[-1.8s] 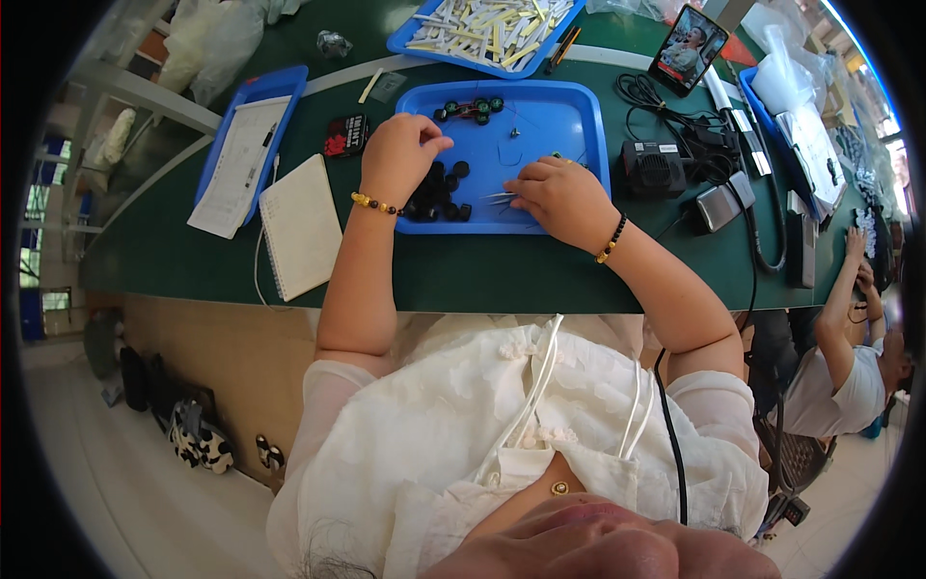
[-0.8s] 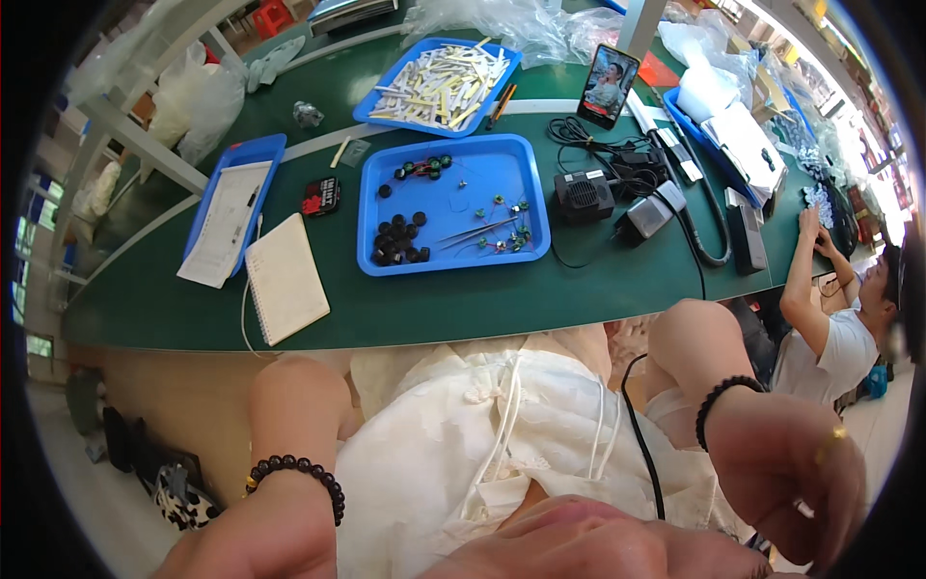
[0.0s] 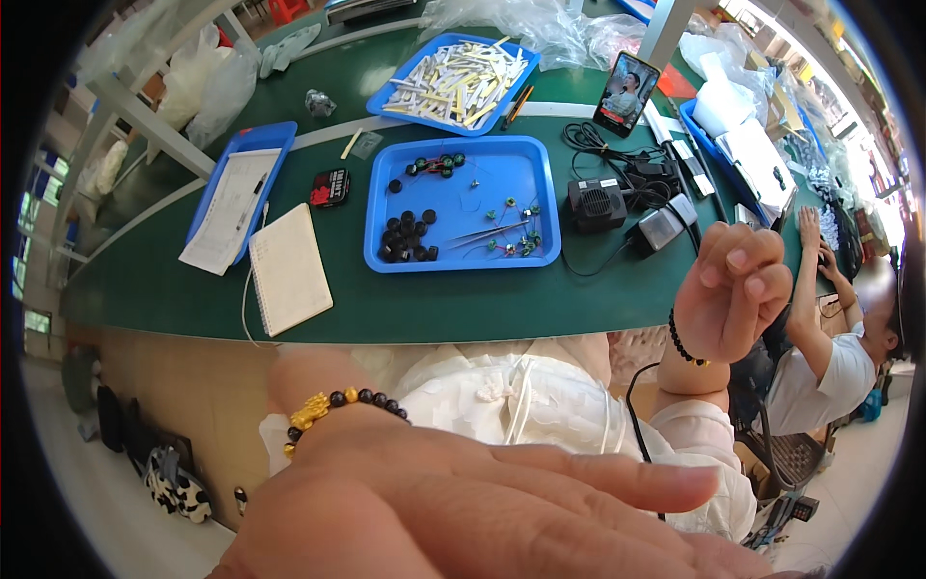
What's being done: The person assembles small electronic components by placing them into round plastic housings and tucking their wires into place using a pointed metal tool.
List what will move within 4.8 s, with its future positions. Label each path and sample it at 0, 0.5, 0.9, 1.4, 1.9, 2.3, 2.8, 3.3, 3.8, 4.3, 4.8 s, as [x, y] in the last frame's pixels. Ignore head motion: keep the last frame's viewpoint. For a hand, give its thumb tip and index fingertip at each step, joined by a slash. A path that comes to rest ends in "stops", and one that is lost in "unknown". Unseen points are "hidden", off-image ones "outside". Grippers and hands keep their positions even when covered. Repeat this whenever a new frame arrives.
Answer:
metal tweezers: [489, 233] [489, 233] [489, 233] [489, 233] [489, 233] [462, 217] [455, 156] [494, 165] [508, 156] [496, 156] [501, 161]
left hand: outside [600, 470]/[640, 449] [508, 205]/[504, 203] [453, 182]/[449, 180] [437, 177]/[436, 170] [417, 166]/[415, 161] [433, 176]/[433, 148] [442, 187]/[451, 171] [469, 188]/[463, 170] [476, 192]/[484, 185] [457, 178]/[473, 164]
right hand: [751, 286]/[744, 290] [690, 253]/[681, 257] [665, 200]/[657, 200] [643, 126]/[627, 98] [623, 115]/[626, 104] [512, 234]/[506, 227] [509, 197]/[509, 188] [496, 202]/[495, 188] [502, 196]/[500, 187] [502, 201]/[499, 192] [504, 197]/[506, 194]

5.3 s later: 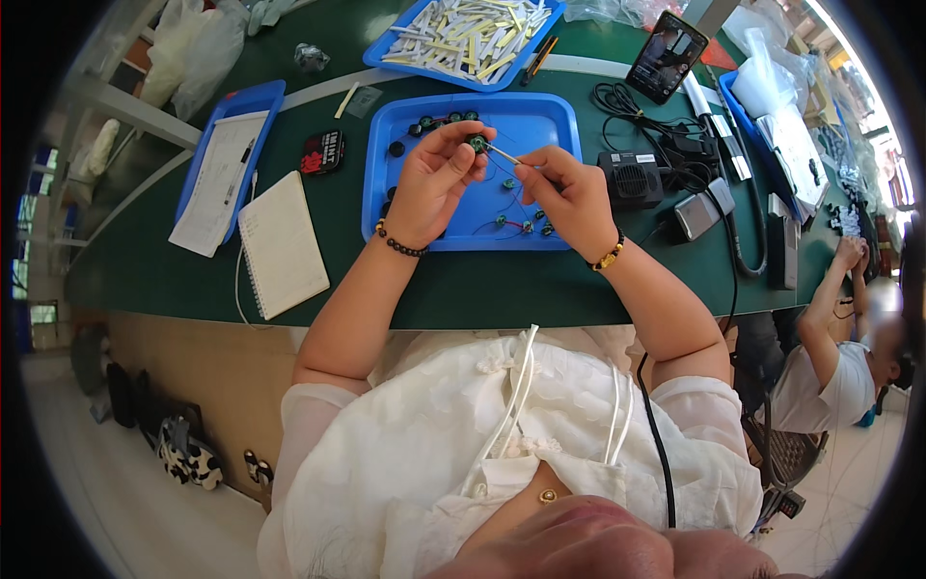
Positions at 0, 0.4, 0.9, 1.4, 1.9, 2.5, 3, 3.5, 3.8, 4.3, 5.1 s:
metal tweezers: [518, 162] [517, 163] [521, 166] [518, 167] [522, 166] [514, 165] [505, 175] [519, 168] [548, 141] [537, 149] hidden
round black housing with green circuit board: [476, 143] [474, 144] [476, 148] [474, 146] [480, 151] [482, 156] [483, 159] [483, 162] [484, 151] [435, 185] hidden
left hand: [464, 147]/[479, 125] [467, 152]/[472, 133] [481, 159]/[485, 130] [465, 146]/[481, 131] [468, 143]/[490, 134] [484, 154]/[495, 152] [479, 159]/[482, 163] [489, 163]/[497, 160] [484, 153]/[490, 136] [434, 138]/[426, 120] [443, 152]/[455, 134]
right hand: [517, 175]/[522, 169] [517, 176]/[521, 171] [518, 175]/[523, 172] [515, 176]/[518, 177] [522, 172]/[528, 170] [528, 178]/[524, 171] [519, 186]/[525, 185] [534, 176]/[537, 175] [540, 153]/[549, 145] [531, 158]/[525, 154] unknown

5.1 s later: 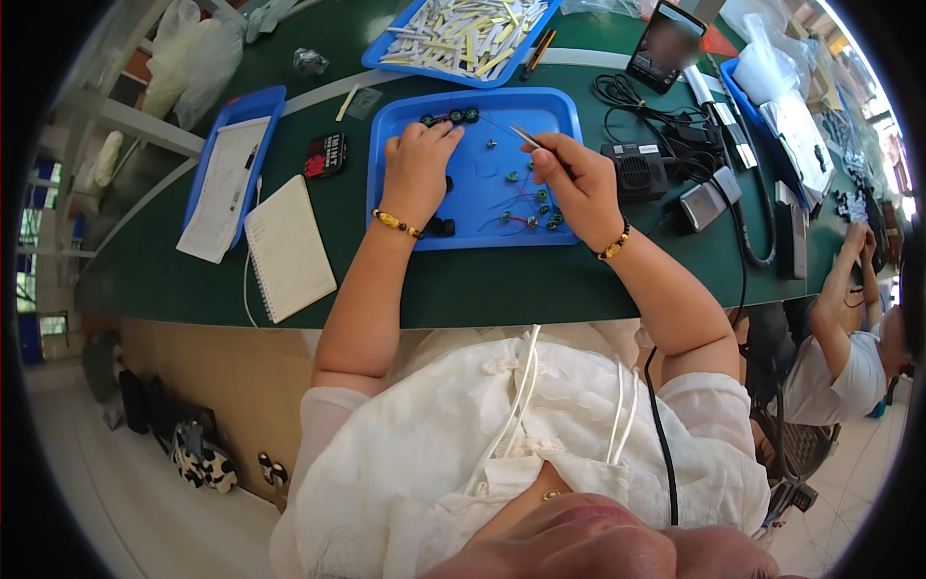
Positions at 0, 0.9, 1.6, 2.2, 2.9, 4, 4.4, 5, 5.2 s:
metal tweezers: hidden [538, 150] [535, 154] [545, 156] [535, 168] [512, 153] [511, 161] stops
round black housing with green circuit board: hidden hidden [500, 160] [502, 170] [505, 164] [491, 152] [491, 156] [491, 162] [480, 148]
left hand: [447, 150]/[459, 131] [509, 173]/[510, 157] [498, 166]/[504, 144] [515, 185]/[515, 160] [500, 168]/[508, 152] [488, 155]/[501, 142] [486, 160]/[501, 152] [478, 166]/[498, 157] [484, 153]/[492, 143]

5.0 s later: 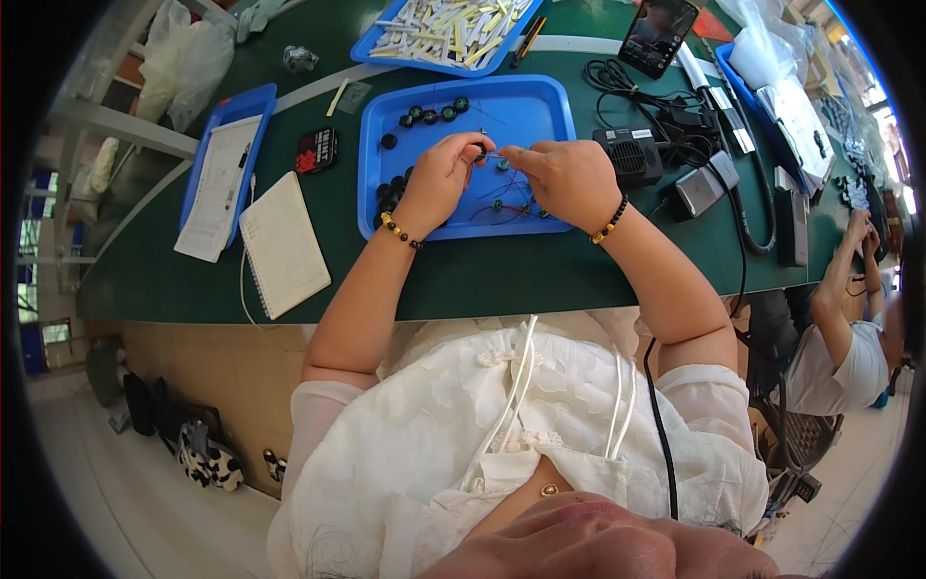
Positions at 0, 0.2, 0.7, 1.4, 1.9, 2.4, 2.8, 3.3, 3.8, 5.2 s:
metal tweezers: [498, 152] [500, 153] [515, 129] [502, 134] [510, 167] [499, 165] [496, 168] [495, 164] [512, 150] [512, 147]
round black housing with green circuit board: [479, 151] [467, 137] [433, 145] hidden hidden [480, 195] stops
round black housing with green circuit board: [407, 120] [407, 120] [407, 120] [407, 120] [407, 120] [407, 120] [406, 120] [432, 125] [469, 133] [473, 138]
left hand: [468, 155]/[488, 146] [472, 142]/[481, 132] [448, 146]/[440, 130] [446, 153]/[442, 142] [474, 155]/[471, 152] [358, 110]/[359, 89] [412, 128]/[407, 115] [371, 101]/[367, 85] [470, 145]/[471, 116] [462, 135]/[482, 118]
right hand: [533, 169]/[507, 153] [535, 168]/[507, 154] [527, 139]/[521, 129] [524, 149]/[507, 131] [502, 175]/[494, 160] [503, 176]/[493, 161] [499, 177]/[490, 164] [502, 176]/[491, 163] [516, 162]/[504, 145] [517, 159]/[507, 142]

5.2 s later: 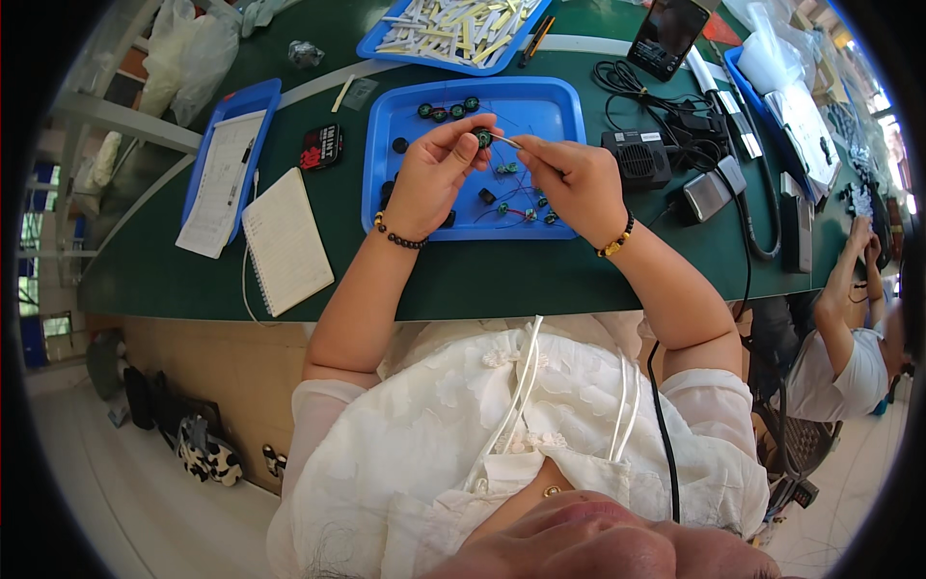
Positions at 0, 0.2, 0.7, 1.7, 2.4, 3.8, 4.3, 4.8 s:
metal tweezers: [521, 148] [517, 146] [506, 155] [524, 129] [523, 129] [518, 134] stops
left hand: [470, 134]/[491, 117] [477, 141]/[495, 124] [478, 154]/[495, 139] [426, 132]/[417, 129] [476, 196]/[483, 183] [452, 172]/[451, 155] [430, 162]/[428, 138] [426, 161]/[428, 143]
right hand: [525, 159]/[515, 143] [529, 159]/[515, 143] [532, 170]/[515, 155] [543, 144]/[529, 132] [540, 145]/[528, 130] [530, 148]/[522, 133] stops

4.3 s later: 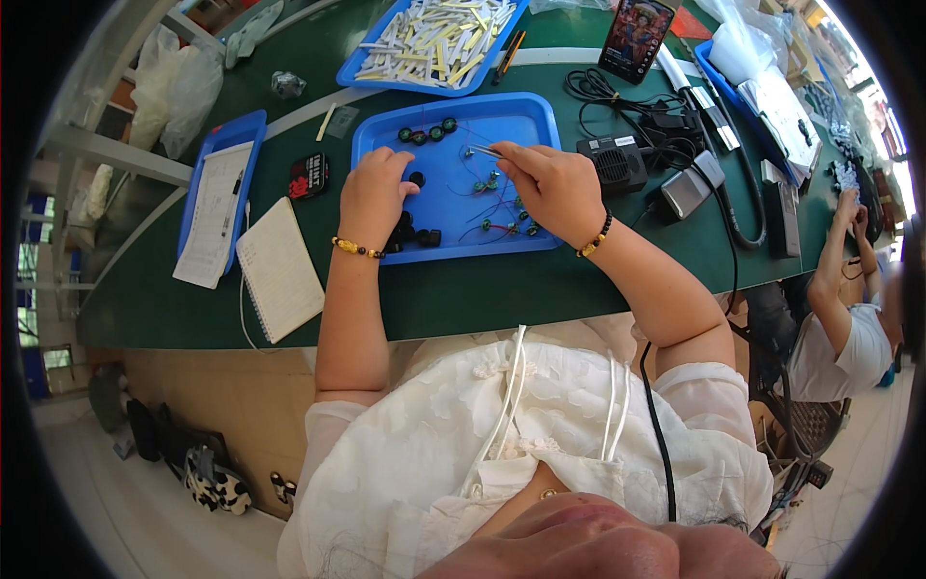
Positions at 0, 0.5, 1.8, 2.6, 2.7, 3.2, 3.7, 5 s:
metal tweezers: [492, 152] [490, 152] [489, 155] [491, 152] [490, 153] [494, 153] [493, 159] [511, 138]
round black housing with green circuit board: [405, 135] [405, 135] [405, 135] [405, 135] [405, 135] [405, 135] [405, 135] [450, 150]
left hand: [413, 185]/[410, 162] [410, 183]/[411, 166] [431, 191]/[420, 184] [437, 240]/[445, 227] [435, 235]/[444, 222] [427, 190]/[430, 177] [395, 153]/[392, 131] [457, 160]/[450, 135]
right hand: [505, 165]/[498, 150] [503, 165]/[497, 150] [501, 168]/[496, 151] [503, 167]/[498, 151] [503, 167]/[497, 151] [505, 165]/[499, 151] [509, 169]/[499, 160] [513, 150]/[508, 133]

